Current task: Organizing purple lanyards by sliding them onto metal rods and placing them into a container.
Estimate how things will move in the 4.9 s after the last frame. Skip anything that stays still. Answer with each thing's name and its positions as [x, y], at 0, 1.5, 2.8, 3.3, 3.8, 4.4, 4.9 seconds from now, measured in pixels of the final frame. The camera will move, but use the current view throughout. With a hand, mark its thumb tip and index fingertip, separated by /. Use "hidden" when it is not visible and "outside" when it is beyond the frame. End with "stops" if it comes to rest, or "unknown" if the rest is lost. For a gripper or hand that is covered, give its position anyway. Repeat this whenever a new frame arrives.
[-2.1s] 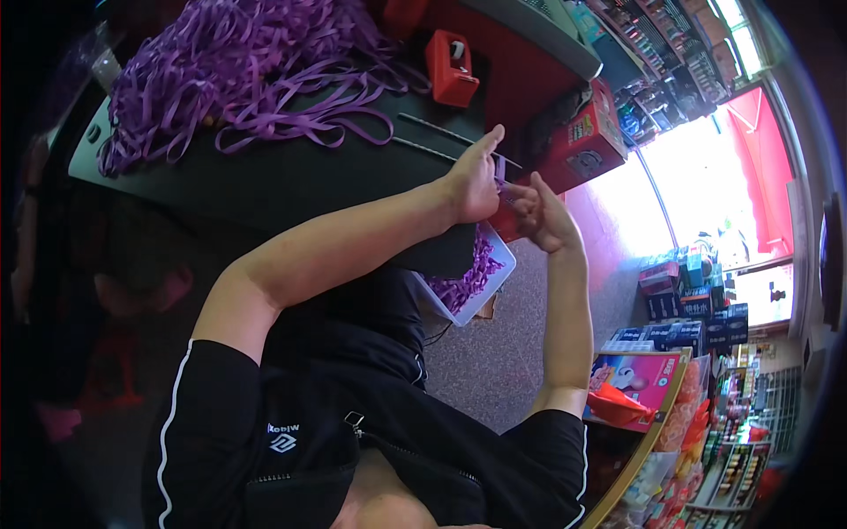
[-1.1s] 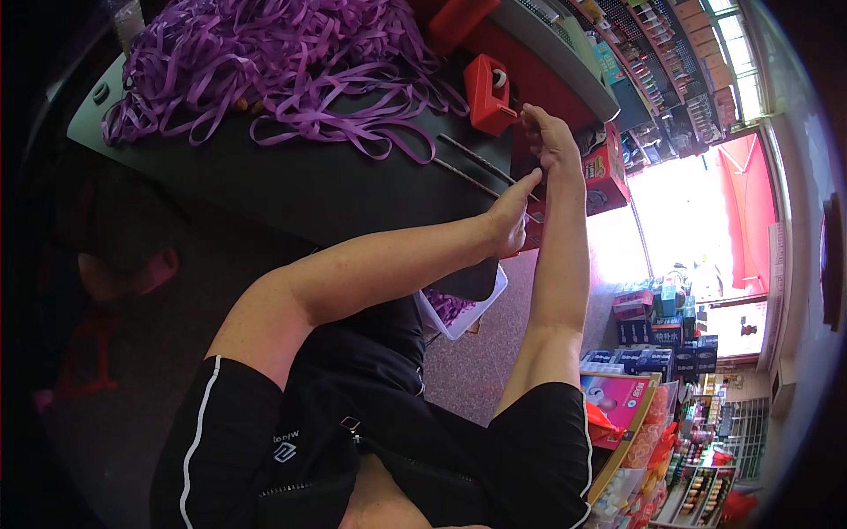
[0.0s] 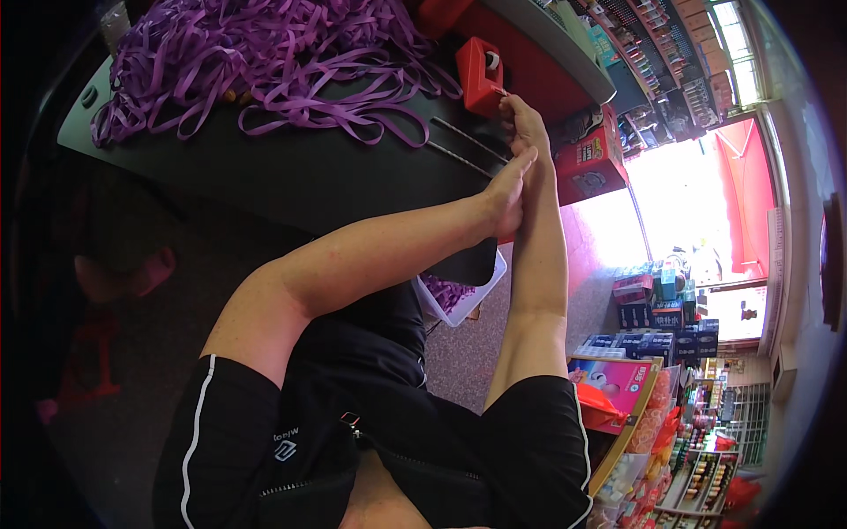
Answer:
purple lanyard: hidden [519, 200] [519, 183] [518, 182] [516, 179] [516, 185] [510, 182]
small piece of tape: [502, 93] [537, 178] hidden hidden hidden hidden hidden
left hand: [531, 150]/[549, 166] [537, 180]/[535, 178] [528, 161]/[531, 165] [530, 161]/[533, 165] [529, 160]/[532, 164] [525, 157]/[525, 164] unknown
right hand: [505, 98]/[501, 105] [535, 191]/[525, 187] [523, 181]/[517, 185] [517, 179]/[521, 189] [511, 183]/[516, 183] [509, 188]/[501, 179] [518, 185]/[508, 180]

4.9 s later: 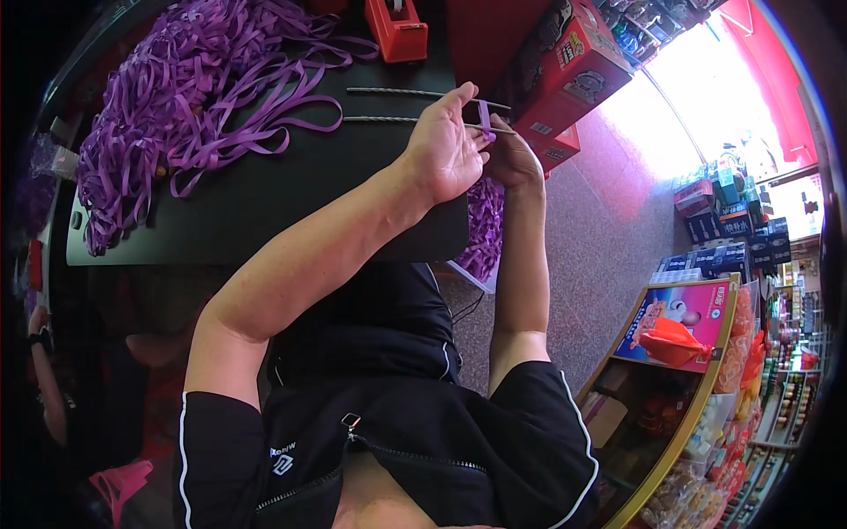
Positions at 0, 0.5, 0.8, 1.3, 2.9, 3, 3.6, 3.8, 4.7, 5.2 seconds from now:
right hand: [496, 119]/[482, 117] [519, 114]/[489, 121] [515, 107]/[487, 116] [511, 120]/[494, 123] [484, 116]/[498, 117] [486, 115]/[498, 116] [501, 114]/[506, 119] [493, 115]/[498, 129] [482, 101]/[478, 103] [497, 133]/[493, 146]

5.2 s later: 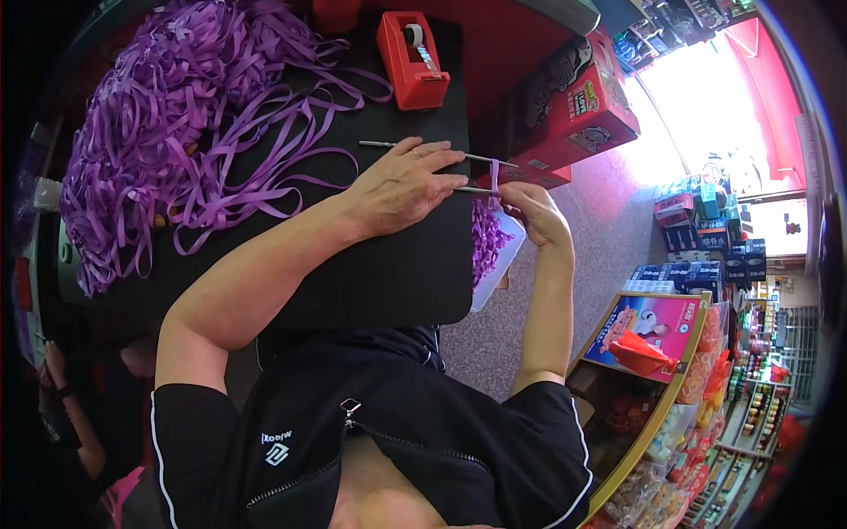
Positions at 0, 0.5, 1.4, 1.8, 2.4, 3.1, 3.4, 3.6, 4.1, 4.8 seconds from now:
purple lanyard: [495, 179] [499, 178] [502, 180] [505, 179] [508, 178] [510, 176] [519, 188] [534, 202] hidden hidden
left hand: [446, 194]/[463, 179] [446, 194]/[463, 180] [444, 194]/[462, 179] [445, 193]/[462, 178] [443, 194]/[463, 179] [444, 193]/[462, 177] [446, 194]/[463, 180] [443, 190]/[463, 174] [437, 368]/[448, 352] [314, 314]/[301, 288]
right hand: [502, 186]/[496, 194] [505, 188]/[502, 195] [504, 186]/[496, 193] [515, 171]/[508, 167] [513, 188]/[505, 194] [518, 160]/[507, 153] [531, 165]/[523, 161] [547, 183]/[539, 181] [567, 200]/[564, 190] [196, 219]/[200, 193]

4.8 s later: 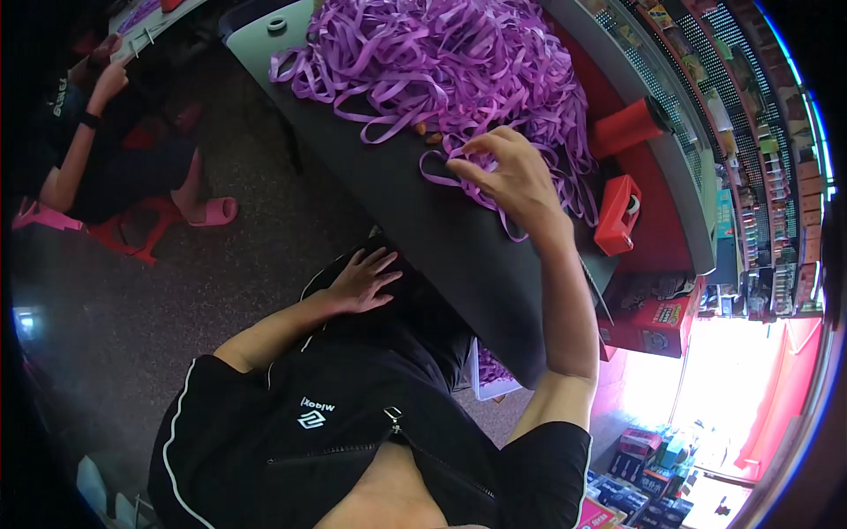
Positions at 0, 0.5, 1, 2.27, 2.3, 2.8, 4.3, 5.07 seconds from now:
purple lanyard: hidden [577, 158] [593, 316] [599, 336] [604, 334] [602, 317] [568, 309] [560, 308]
left hand: [389, 299]/[398, 273] [388, 304]/[399, 281] [505, 335]/[517, 317] [632, 312]/[634, 307] [631, 310]/[631, 306] [618, 309]/[618, 302] [607, 308]/[607, 299] [607, 308]/[608, 297]
right hand: [463, 167]/[475, 155] [650, 139]/[630, 128] [696, 303]/[681, 289] [614, 338]/[615, 334] [615, 333]/[615, 329] [599, 320]/[599, 315] [536, 314]/[538, 311] [532, 297]/[530, 295]

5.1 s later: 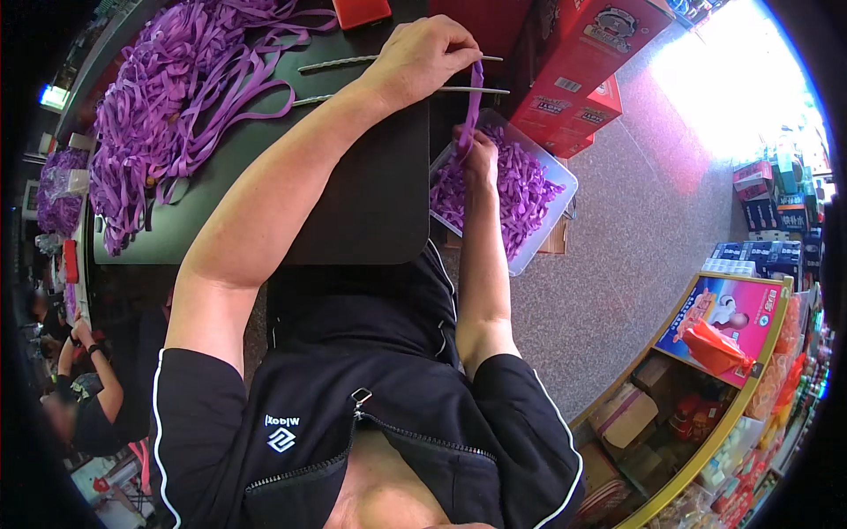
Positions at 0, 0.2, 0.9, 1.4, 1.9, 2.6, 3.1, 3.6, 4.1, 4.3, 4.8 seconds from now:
purple lanyard: [472, 112] [473, 115] [462, 120] [462, 133] [467, 142] [468, 130] [491, 201] [467, 199] [494, 3] outside [490, 59]
left hand: [477, 56]/[470, 45] [474, 55]/[469, 46] [480, 53]/[473, 46] [478, 53]/[470, 48] [479, 53]/[471, 46] [474, 52]/[463, 50] [473, 54]/[465, 56] [479, 57]/[474, 54] [479, 54]/[477, 53] [468, 53]/[471, 56] [457, 62]/[467, 62]
right hand: [460, 131]/[459, 131] [461, 132]/[456, 135] [443, 170]/[442, 172] [451, 202]/[456, 200] [455, 230]/[456, 223] [447, 280]/[446, 274] [472, 380]/[484, 347] [407, 385]/[430, 353] unknown

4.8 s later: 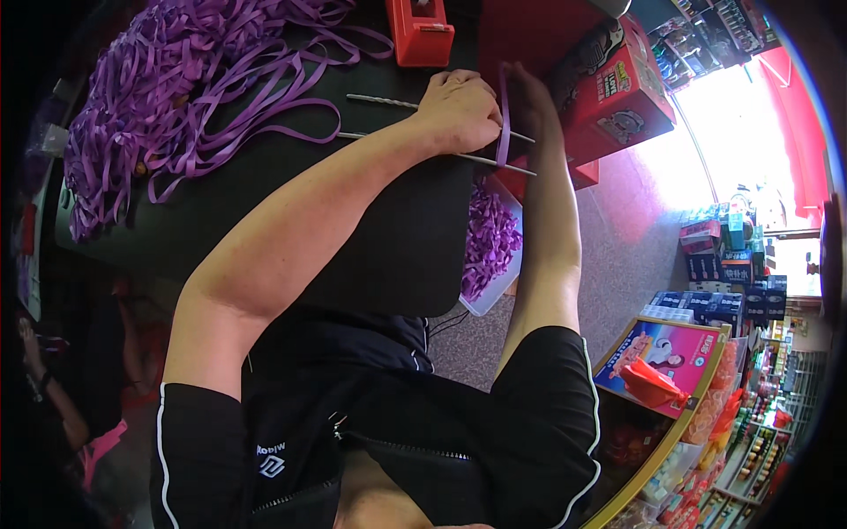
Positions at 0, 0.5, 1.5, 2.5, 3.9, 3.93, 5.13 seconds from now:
purple lanyard: [504, 122] [496, 152] [503, 196] [499, 197] [502, 146] [500, 145] [498, 153]
left hand: [489, 128]/[493, 127] [484, 125]/[499, 121] [488, 126]/[500, 121] [487, 126]/[501, 121] [488, 126]/[502, 121] [487, 125]/[500, 121] [488, 90]/[504, 109]
right hand: [516, 63]/[501, 67] [466, 209]/[456, 209] [498, 276]/[501, 269] [488, 274]/[493, 265] [496, 164]/[487, 162] [495, 172]/[487, 167] [556, 135]/[530, 145]

